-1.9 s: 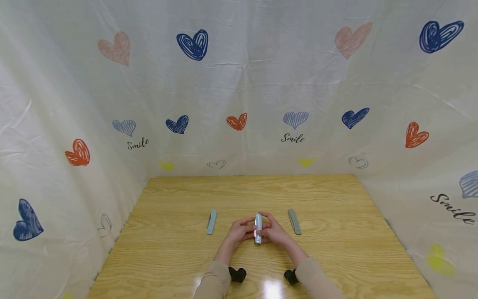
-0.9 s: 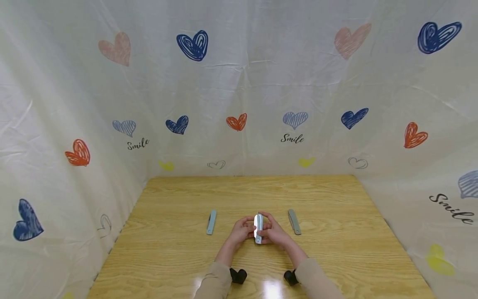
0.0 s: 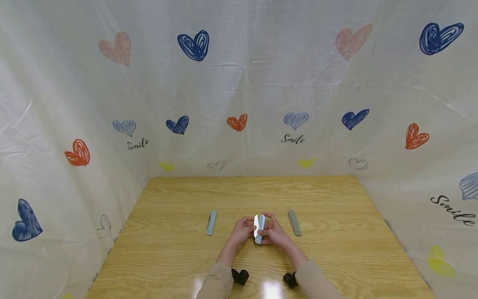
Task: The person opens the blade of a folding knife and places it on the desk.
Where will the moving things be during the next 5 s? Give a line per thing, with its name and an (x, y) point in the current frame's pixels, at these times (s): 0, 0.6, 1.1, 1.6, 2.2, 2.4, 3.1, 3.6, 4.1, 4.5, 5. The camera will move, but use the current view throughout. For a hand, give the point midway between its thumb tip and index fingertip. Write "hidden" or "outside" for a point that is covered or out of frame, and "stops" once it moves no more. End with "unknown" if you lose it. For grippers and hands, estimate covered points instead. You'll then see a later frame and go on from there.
left hand: (254, 227) (253, 227) (251, 227) (249, 227) (249, 228) (249, 228) (247, 225) (246, 224) stops
right hand: (259, 225) (261, 224) (261, 225) (263, 224) (264, 224) (264, 224) (267, 222) (269, 221) stops

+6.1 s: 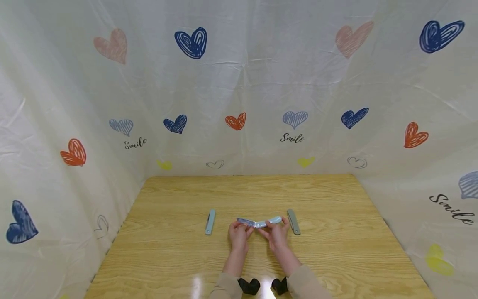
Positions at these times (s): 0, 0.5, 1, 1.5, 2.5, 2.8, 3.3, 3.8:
light blue folding knife: (260, 224) (259, 223) (259, 222) (258, 219) (256, 213) stops
left hand: (242, 224) (241, 225) (241, 225) (237, 222) (237, 218) stops

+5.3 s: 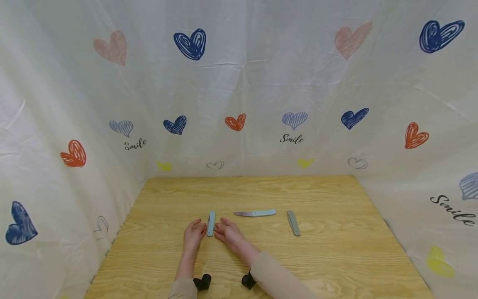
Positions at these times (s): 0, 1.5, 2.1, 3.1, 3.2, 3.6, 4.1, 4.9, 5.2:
light blue folding knife: (211, 224) (250, 229) (255, 237) (258, 238) stops
left hand: (198, 224) (243, 225) (251, 232) (253, 233) (254, 233) (254, 232) (253, 232) (250, 234) (249, 234)
right hand: (216, 225) (249, 225) (252, 228) (255, 228) stops

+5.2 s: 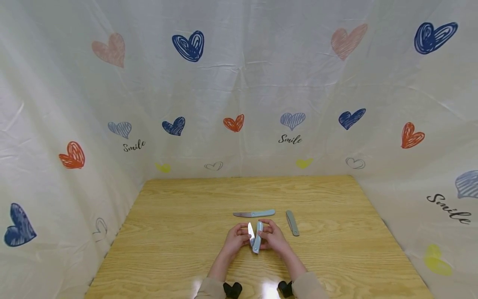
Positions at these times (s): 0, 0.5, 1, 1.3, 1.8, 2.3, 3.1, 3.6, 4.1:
right hand: (256, 229) (259, 228) (260, 227) (261, 227) (261, 228) (263, 228) (266, 228) (269, 228) (271, 227)

